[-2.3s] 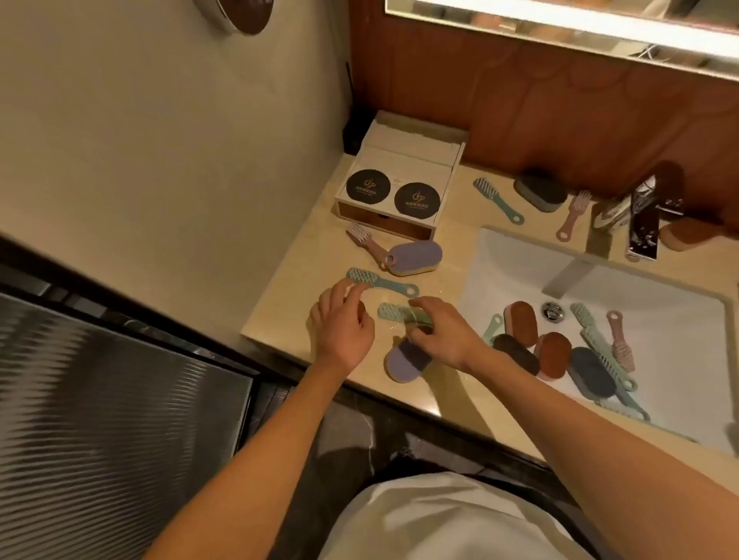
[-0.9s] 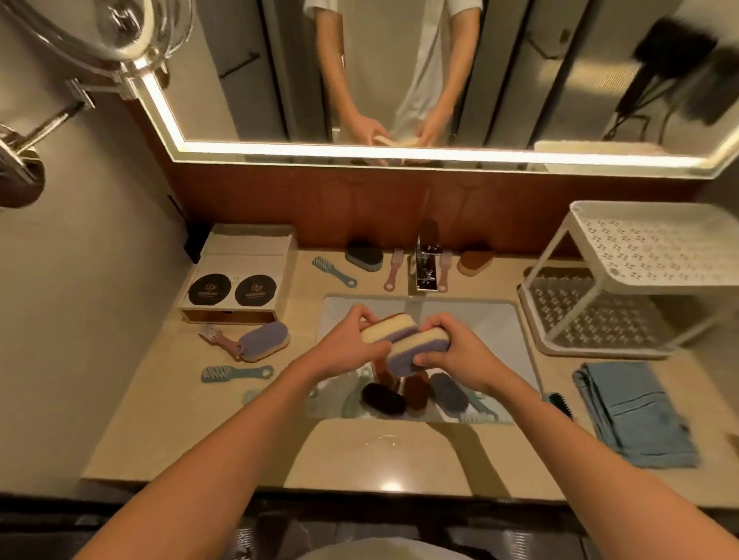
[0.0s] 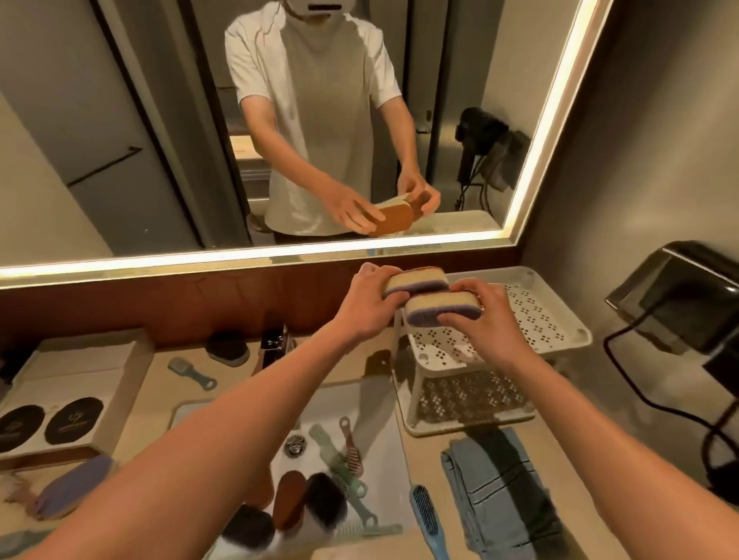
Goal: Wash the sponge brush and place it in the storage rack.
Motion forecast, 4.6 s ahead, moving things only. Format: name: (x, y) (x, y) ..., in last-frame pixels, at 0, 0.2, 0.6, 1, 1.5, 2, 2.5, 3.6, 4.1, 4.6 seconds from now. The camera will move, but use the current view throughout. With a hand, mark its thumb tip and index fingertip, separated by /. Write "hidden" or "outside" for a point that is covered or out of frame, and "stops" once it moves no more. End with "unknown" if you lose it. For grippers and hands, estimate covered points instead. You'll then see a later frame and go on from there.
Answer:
yellow sponge with purple and orange faces: (417, 281) (433, 278) (437, 278) (439, 276) (442, 274) (441, 274) (430, 277) stops
yellow sponge with purple face: (442, 308) (453, 304) (451, 298) (443, 295) (446, 293) (443, 293) (436, 296) stops
yellow sponge with purple and orange faces: (74, 486) (74, 486) (74, 486) (74, 486) (74, 486) (74, 486) (74, 486) (79, 482) (113, 477) (184, 427)
left hand: (407, 291)/(403, 271) (419, 287)/(416, 269) (421, 282)/(420, 264) (435, 289)/(413, 265) (429, 303)/(417, 265) (431, 294)/(418, 262) (327, 313)/(330, 285) (46, 496)/(57, 473) (83, 509)/(82, 482) (177, 443)/(164, 408)
right hand: (440, 315)/(450, 287) (452, 310)/(461, 284) (451, 301)/(461, 280) (445, 299)/(458, 278) (450, 298)/(460, 275) (447, 296)/(461, 268) (354, 292)/(356, 262) (72, 450)/(80, 422) (104, 452)/(111, 429) (185, 391)/(185, 375)

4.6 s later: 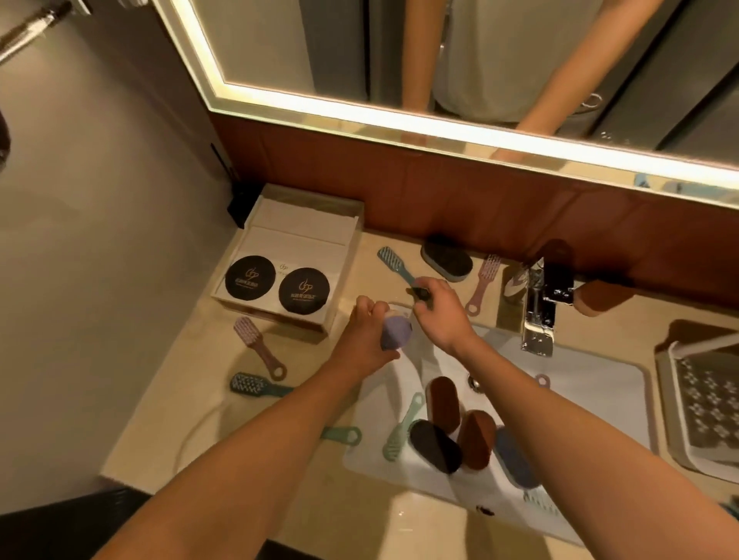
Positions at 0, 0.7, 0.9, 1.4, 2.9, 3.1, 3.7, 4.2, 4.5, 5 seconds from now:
yellow sponge with purple and orange faces: (393, 333) (402, 313) (399, 311) (402, 321) (562, 327) (662, 319) outside outside outside outside
blue sponge with black and brown faces: (446, 259) (431, 276) (431, 286) (431, 326) (652, 372) outside outside outside outside outside
left hand: (400, 356)/(386, 311) (414, 319)/(402, 294) (409, 318)/(401, 298) (415, 334)/(409, 315) (593, 374)/(563, 335) (705, 373)/(689, 331) outside outside outside outside
right hand: (419, 306)/(415, 284) (426, 294)/(442, 265) (425, 304)/(444, 277) (416, 333)/(431, 306) (649, 403)/(687, 401) outside outside outside outside outside

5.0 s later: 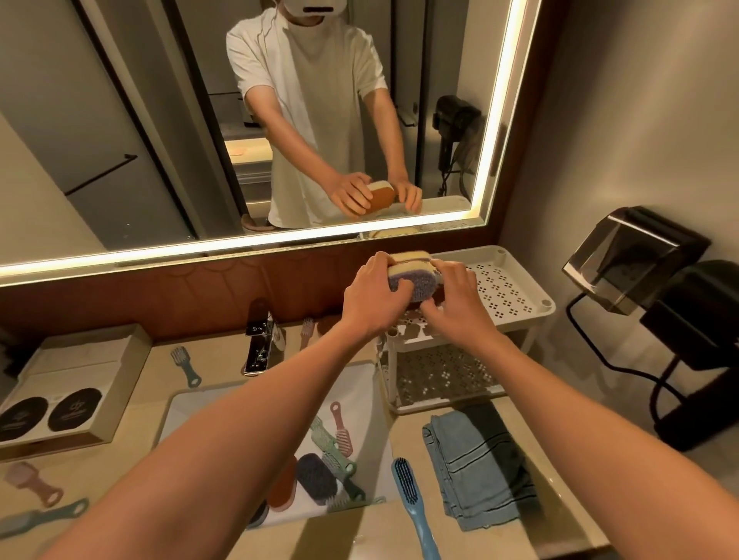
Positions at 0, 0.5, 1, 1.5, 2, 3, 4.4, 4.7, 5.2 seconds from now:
yellow sponge with purple and orange faces: (412, 278) (420, 292) (420, 299) (409, 295) (425, 303) stops
orange sponge with brown face: (283, 484) (283, 484) (283, 484) (283, 484) (283, 484) (283, 484) (277, 490) (275, 481) (283, 442)
blue sponge with dark gray face: (316, 478) (316, 478) (316, 478) (316, 478) (316, 478) (316, 478) (299, 471) (297, 463) (295, 419)
left hand: (407, 280)/(397, 269) (418, 295)/(416, 276) (416, 306)/(410, 272) (401, 291)/(392, 261) (327, 295)/(316, 266) (282, 424)/(289, 403) (278, 493)/(280, 454) (276, 484)/(268, 456) (285, 441)/(279, 422)
right hand: (423, 300)/(432, 263) (428, 304)/(430, 269) (423, 306)/(432, 270) (409, 294)/(415, 255) (330, 294)/(327, 254) (299, 415)/(301, 385) (286, 484)/(305, 462) (286, 476)/(296, 453) (287, 428)/(286, 398)

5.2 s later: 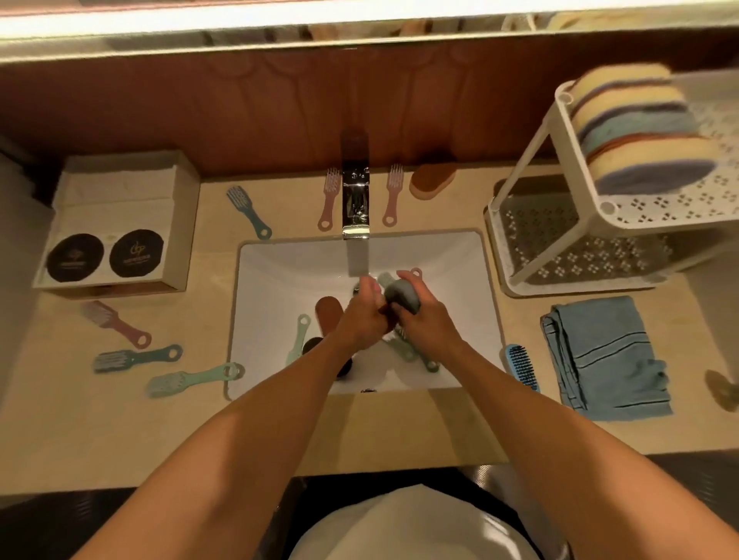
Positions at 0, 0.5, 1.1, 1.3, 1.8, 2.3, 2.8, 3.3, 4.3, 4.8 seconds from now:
orange sponge with brown face: (386, 316) hidden hidden hidden (467, 214) (591, 122) (666, 119) (673, 130) (738, 105) outside
blue sponge with dark gray face: (402, 296) (423, 275) (448, 246) (464, 225) (516, 179) (670, 142) (665, 182) (643, 194) (654, 200) (654, 200)
left hand: (392, 318)/(381, 295) (400, 284)/(395, 296) (418, 245)/(426, 281) (433, 232)/(442, 261) (497, 127)/(467, 178) (602, 26)/(565, 89) (682, 23)/(628, 94) (702, 30)/(641, 100) outside/(730, 69) outside/(703, 53)
right hand: (393, 304)/(392, 271) (413, 262)/(414, 274) (451, 233)/(444, 264) (467, 202)/(459, 238) (508, 163)/(534, 138) (676, 135)/(668, 87) (688, 180)/(677, 136) (654, 209)/(655, 151) outside outside

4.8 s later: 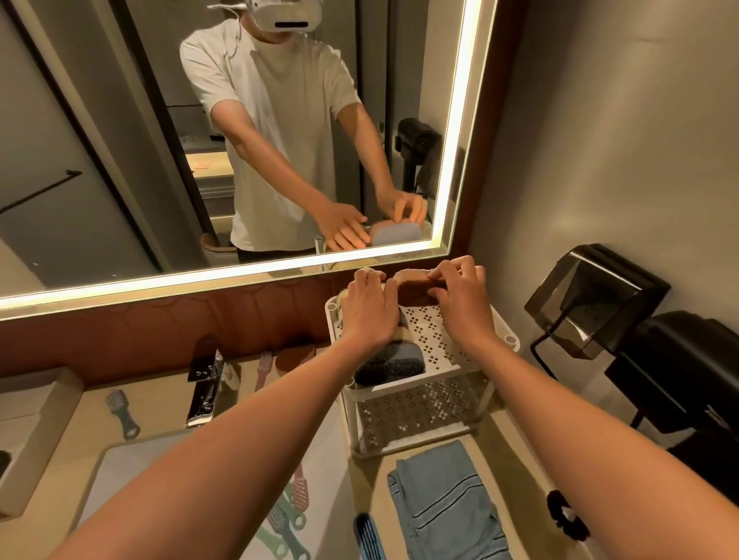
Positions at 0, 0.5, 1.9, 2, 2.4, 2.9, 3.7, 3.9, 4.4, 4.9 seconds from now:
orange sponge with brown face: (205, 525) (205, 525) (205, 525) (205, 525) (205, 525) (205, 525) (205, 525) (205, 525) (208, 542) (198, 534)
left hand: (392, 279)/(385, 277) (409, 309)/(403, 285) (347, 310)/(340, 282) (328, 320)/(324, 294) (265, 375)/(265, 347) (223, 453)/(226, 417) (164, 546)/(177, 516) (160, 547)/(185, 515) (179, 547)/(206, 511) (180, 542)/(186, 509)
right hand: (436, 287)/(432, 279) (435, 294)/(430, 286) (368, 294)/(367, 272) (344, 303)/(344, 281) (271, 350)/(266, 334) (245, 422)/(239, 405) (185, 526)/(188, 511) (174, 548)/(177, 544) outside/(196, 557) outside

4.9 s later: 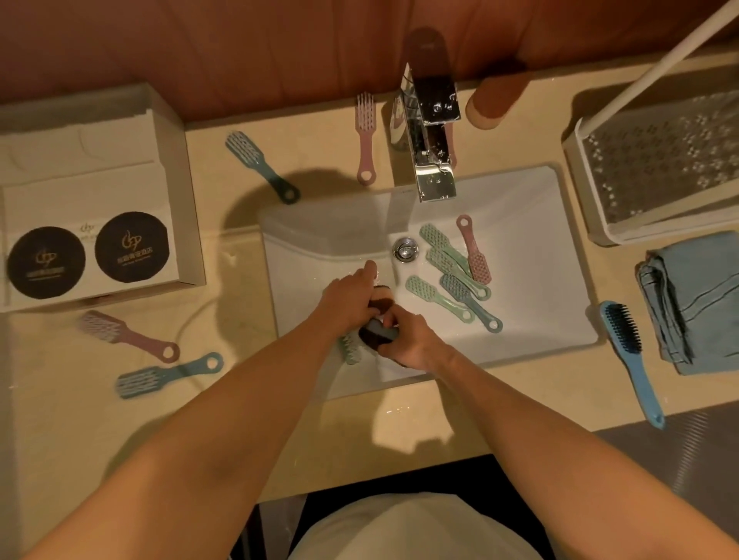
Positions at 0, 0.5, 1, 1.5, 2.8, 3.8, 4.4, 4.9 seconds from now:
orange sponge with brown face: (380, 299) (386, 260) (430, 252) (455, 199) outside outside outside outside
blue sponge with black and orange faces: (379, 334) (417, 298) (480, 278) (533, 233) outside outside outside outside
left hand: (377, 308)/(370, 279) (400, 281)/(398, 251) (454, 259)/(452, 278) (514, 215)/(473, 192) outside outside outside outside
right hand: (381, 350)/(389, 332) (404, 306)/(407, 291) (490, 264)/(481, 304) (530, 243)/(531, 212) outside outside outside outside

